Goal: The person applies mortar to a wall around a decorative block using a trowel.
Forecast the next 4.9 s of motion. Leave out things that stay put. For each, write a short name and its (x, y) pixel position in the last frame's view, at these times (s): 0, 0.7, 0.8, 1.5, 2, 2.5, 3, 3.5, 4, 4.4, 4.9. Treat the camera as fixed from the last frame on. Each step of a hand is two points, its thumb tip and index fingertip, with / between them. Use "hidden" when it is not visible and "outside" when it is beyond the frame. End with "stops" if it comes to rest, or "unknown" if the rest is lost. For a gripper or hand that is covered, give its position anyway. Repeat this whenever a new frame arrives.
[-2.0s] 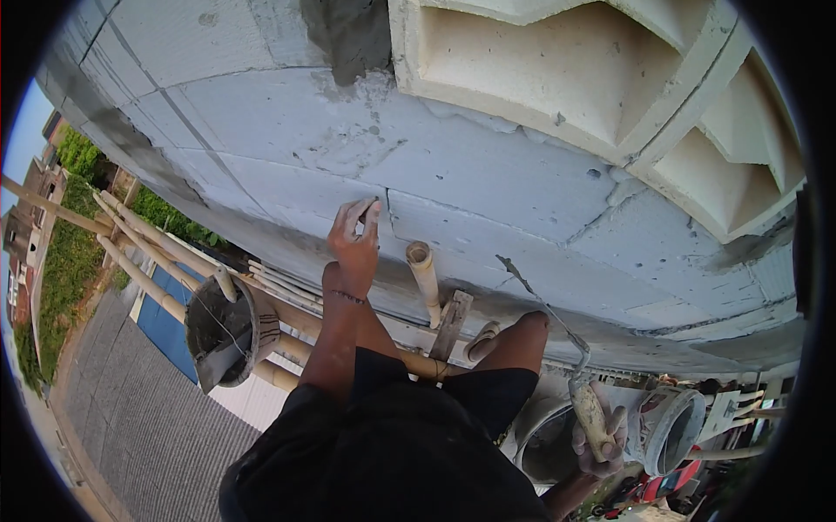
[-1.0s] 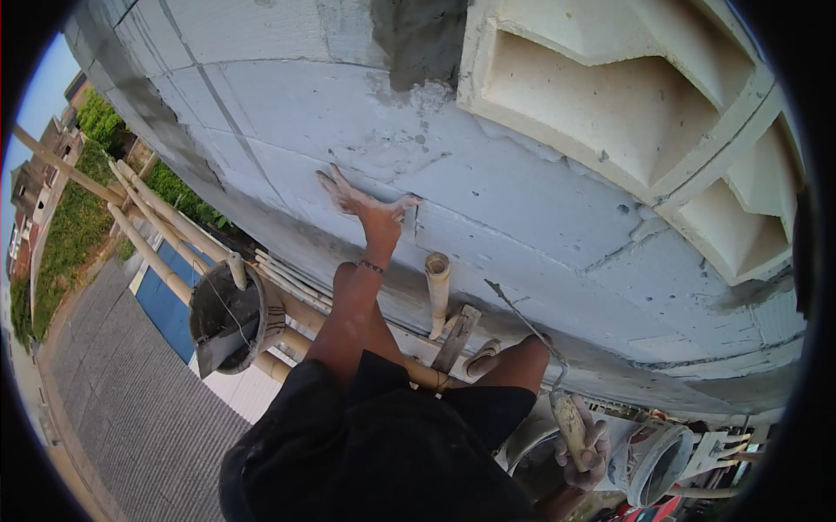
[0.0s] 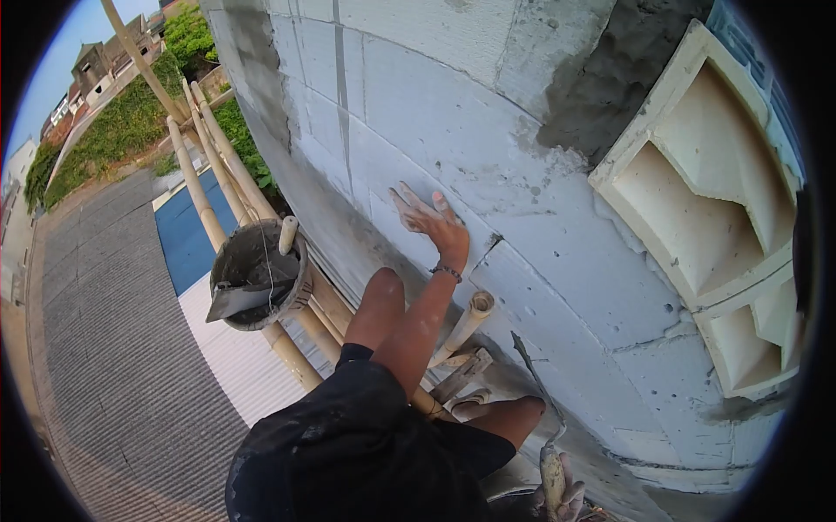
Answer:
wooden-handled mortar trowel: (551, 415) (628, 511) outside outside (553, 514) outside stops
left hand: (439, 196)/(402, 185) (482, 258)/(454, 226) (478, 256)/(449, 225) (470, 306)/(465, 279) (483, 307)/(478, 286) (492, 323)/(483, 300) (494, 317)/(476, 298) (488, 314)/(472, 289) stops
right hand: (563, 498)/(562, 492) outside outside outside outside outside outside (575, 460)/(572, 463) (538, 406)/(539, 408) (541, 408)/(541, 414) (594, 414)/(589, 411)

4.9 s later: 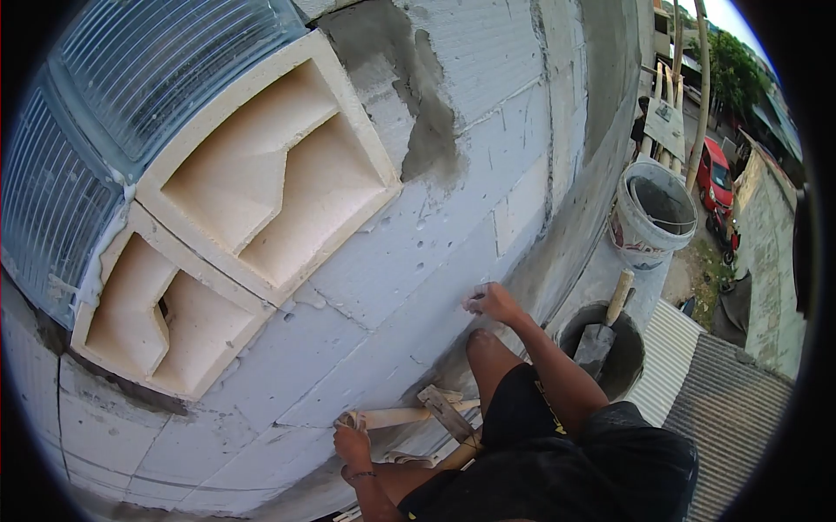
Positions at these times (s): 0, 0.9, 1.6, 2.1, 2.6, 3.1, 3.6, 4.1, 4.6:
right hand: (466, 301)/(466, 304) (419, 121)/(470, 72) (422, 112)/(481, 69) (415, 127)/(481, 73) (424, 149)/(492, 110) (435, 170)/(503, 132) (442, 151)/(509, 116) unknown

